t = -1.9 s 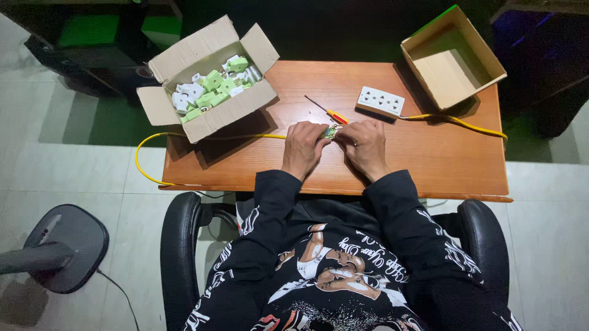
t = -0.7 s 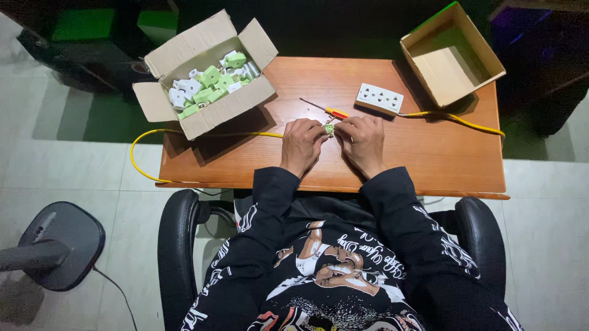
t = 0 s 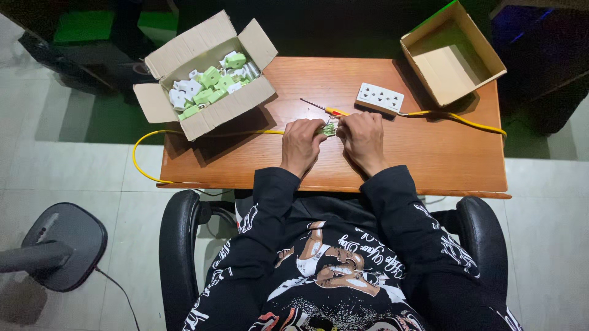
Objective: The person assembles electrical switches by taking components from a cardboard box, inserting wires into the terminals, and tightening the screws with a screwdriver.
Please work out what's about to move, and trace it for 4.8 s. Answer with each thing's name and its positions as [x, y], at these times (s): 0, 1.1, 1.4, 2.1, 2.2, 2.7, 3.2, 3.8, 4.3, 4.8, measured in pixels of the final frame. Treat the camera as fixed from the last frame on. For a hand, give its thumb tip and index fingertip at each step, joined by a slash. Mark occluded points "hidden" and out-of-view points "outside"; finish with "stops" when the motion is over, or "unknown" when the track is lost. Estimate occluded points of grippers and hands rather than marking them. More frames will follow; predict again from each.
right hand: [338, 128]/[341, 126] [334, 129]/[331, 130] [336, 132]/[333, 134] [334, 137]/[331, 134] [335, 137]/[330, 134] [339, 133]/[338, 132] [336, 137]/[336, 136] [332, 139]/[333, 137] [336, 139]/[332, 132] [336, 143]/[330, 141]

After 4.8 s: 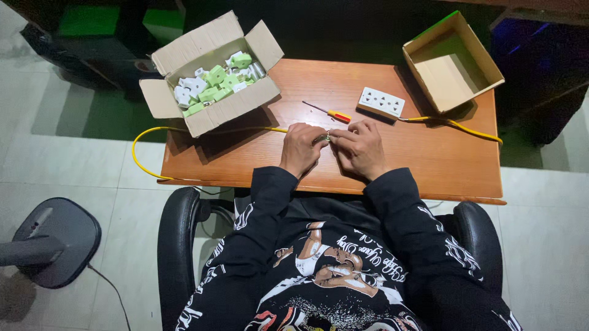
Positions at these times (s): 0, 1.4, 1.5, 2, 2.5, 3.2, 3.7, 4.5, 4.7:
right hand: [338, 145]/[332, 143] [335, 149]/[328, 143] [334, 149]/[328, 142] [327, 141]/[327, 141] [327, 139]/[328, 142] [331, 141]/[329, 141] stops

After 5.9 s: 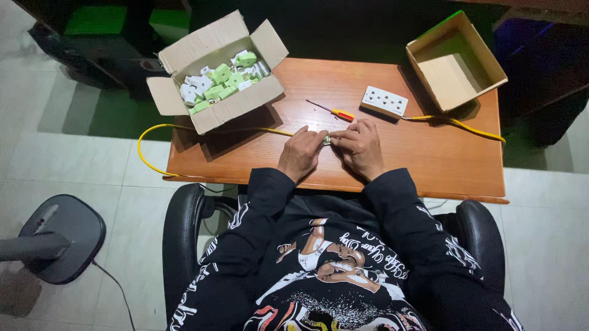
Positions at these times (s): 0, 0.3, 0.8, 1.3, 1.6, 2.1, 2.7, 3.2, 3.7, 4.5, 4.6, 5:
green plug cover half: hidden hidden hidden hidden hidden hidden [360, 144] [337, 140] [323, 138] stops
left hand: [323, 142]/[327, 133] [318, 143]/[328, 129] [323, 143]/[323, 126] [325, 123]/[328, 113] [327, 134]/[333, 119] [328, 147]/[329, 130] [328, 144]/[329, 143] [325, 144]/[327, 128] [322, 146]/[325, 129] [322, 145]/[323, 135] stops
right hand: [334, 141]/[332, 143] [334, 143]/[332, 144] [334, 143]/[332, 144] [333, 142]/[333, 144] [340, 144]/[333, 144] [345, 140]/[333, 136] [354, 145]/[347, 136] [339, 146]/[337, 134] [329, 142]/[324, 137] stops

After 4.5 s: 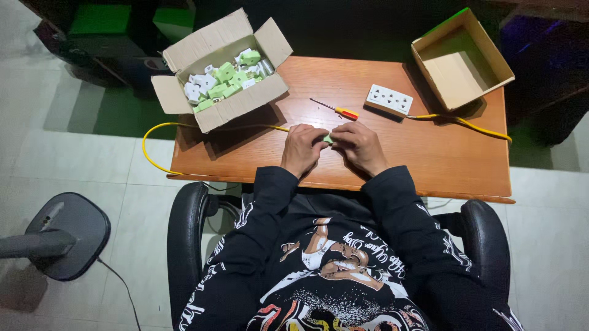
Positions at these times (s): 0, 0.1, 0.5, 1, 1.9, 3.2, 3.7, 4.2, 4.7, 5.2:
left hand: [326, 144]/[327, 134] [327, 144]/[327, 133] [327, 145]/[325, 133] [324, 146]/[320, 136] [330, 147]/[326, 134] [323, 141]/[328, 133] [323, 141]/[327, 132] [327, 143]/[334, 127] [325, 144]/[331, 131] [326, 131]/[331, 122]
right hand: [332, 143]/[330, 137] [333, 144]/[330, 139] [333, 142]/[329, 140] [330, 143]/[326, 132] [329, 148]/[332, 135] [335, 138]/[338, 138] [346, 142]/[340, 142] [346, 142]/[340, 145] [337, 142]/[337, 138] [340, 139]/[341, 136]

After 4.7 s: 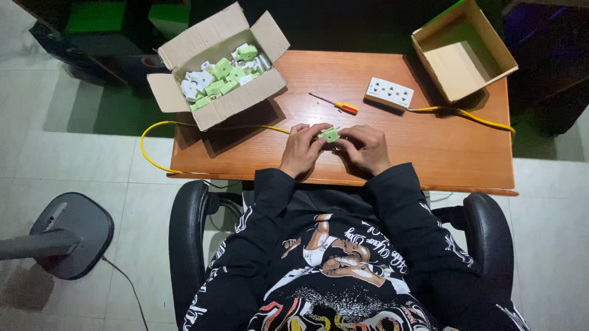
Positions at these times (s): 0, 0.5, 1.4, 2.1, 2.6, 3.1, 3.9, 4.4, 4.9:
left hand: [325, 140]/[330, 127] [326, 127]/[331, 117] [326, 135]/[328, 130] [323, 130]/[330, 128] [330, 129]/[330, 129] [332, 130]/[331, 131] [330, 129]/[329, 125] [330, 129]/[327, 131] [322, 123]/[320, 123]

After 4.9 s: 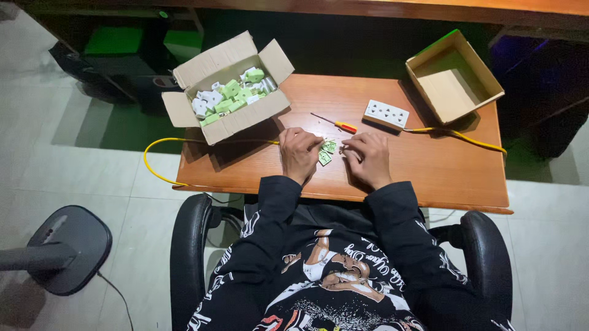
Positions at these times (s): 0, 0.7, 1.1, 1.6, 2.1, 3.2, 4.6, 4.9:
red and yellow screwdriver: [337, 124] [337, 124] [337, 124] [345, 128] [347, 133] stops
left hand: [323, 141]/[321, 141] [324, 144]/[336, 135] [328, 141]/[329, 137] [321, 138]/[319, 133] [318, 138]/[318, 132] [320, 139]/[320, 134] stops
right hand: [344, 152]/[343, 145] [335, 142]/[336, 132] [343, 130]/[343, 123] [360, 126]/[356, 127] [359, 133]/[352, 130] [361, 133]/[356, 131] stops

